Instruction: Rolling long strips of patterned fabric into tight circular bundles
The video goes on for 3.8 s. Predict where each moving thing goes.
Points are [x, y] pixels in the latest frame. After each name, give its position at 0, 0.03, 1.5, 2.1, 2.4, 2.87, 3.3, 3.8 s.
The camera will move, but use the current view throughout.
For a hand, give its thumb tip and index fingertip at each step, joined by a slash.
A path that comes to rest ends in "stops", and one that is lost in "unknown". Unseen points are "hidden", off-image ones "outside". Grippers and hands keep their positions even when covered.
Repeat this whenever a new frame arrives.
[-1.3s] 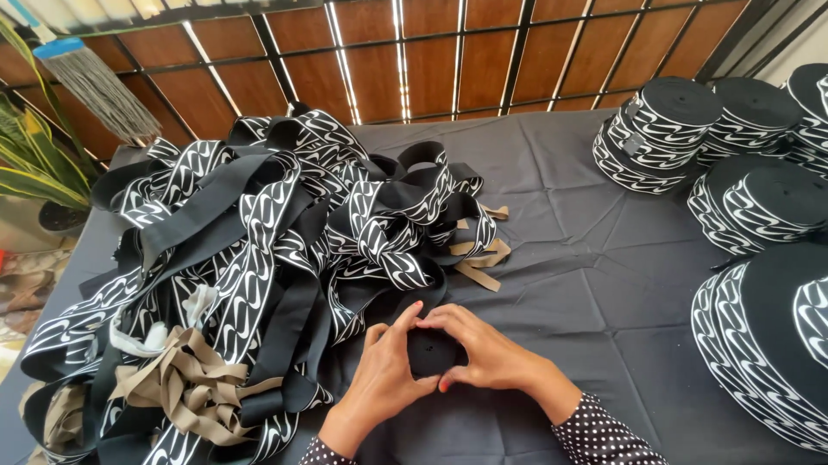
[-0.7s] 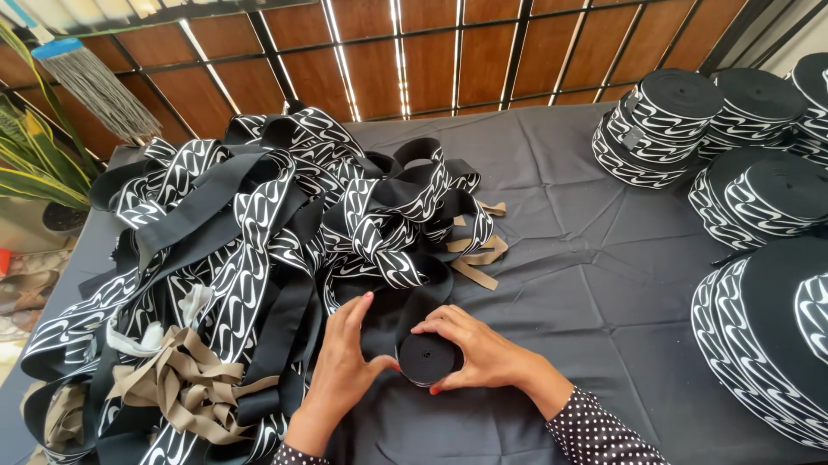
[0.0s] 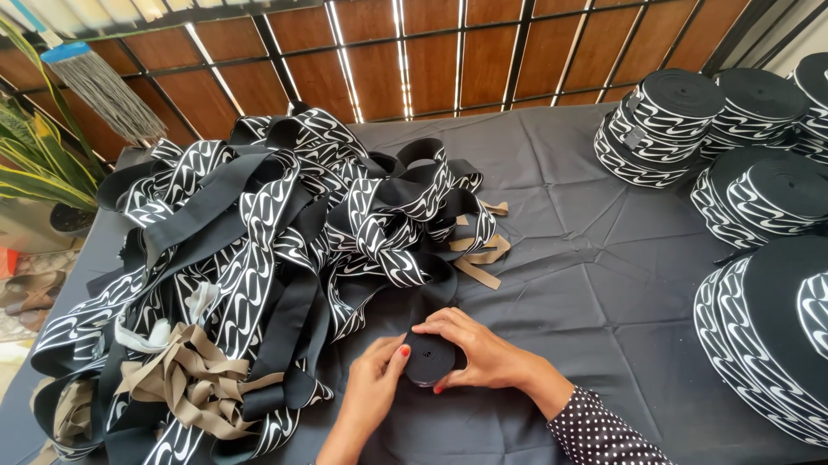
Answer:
small roll of black-and-white patterned fabric strip: [428, 358] [428, 355] [427, 338] [426, 340] [428, 344] [429, 340] [417, 335] [444, 337]
left hand: [406, 348]/[414, 339] [407, 348]/[414, 337] [424, 369]/[409, 329] [439, 372]/[412, 320] [439, 376]/[411, 326] [444, 371]/[409, 324] [433, 363]/[403, 318] [438, 382]/[412, 312]
right hand: [432, 392]/[414, 331] [434, 390]/[415, 326] [446, 361]/[448, 296] [433, 369]/[431, 309] [422, 403]/[418, 324] [421, 376]/[423, 312] [457, 341]/[458, 282] [460, 348]/[441, 285]

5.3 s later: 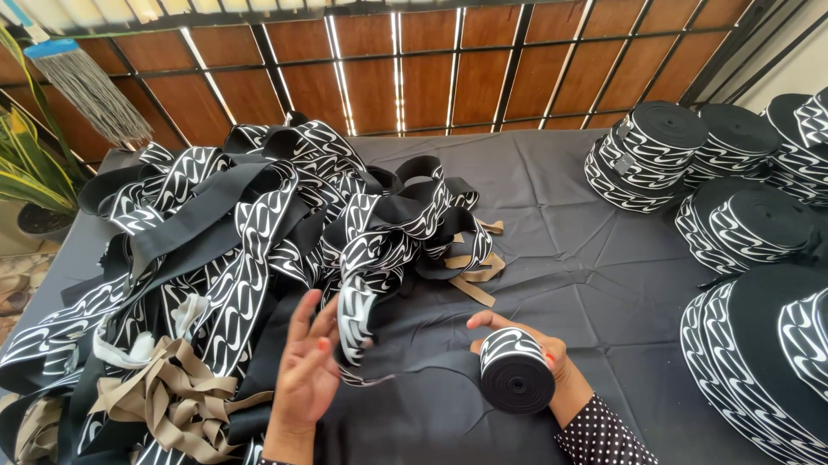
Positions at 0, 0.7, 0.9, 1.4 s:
small roll of black-and-white patterned fabric strip: [515, 371] [492, 386] [485, 388] [474, 400]
left hand: [325, 343]/[316, 291] [331, 346]/[339, 321] [362, 385]/[379, 374] [402, 303]/[397, 310]
right hand: [546, 363]/[472, 326] [523, 383]/[453, 347] [510, 391]/[447, 350] [485, 408]/[441, 366]

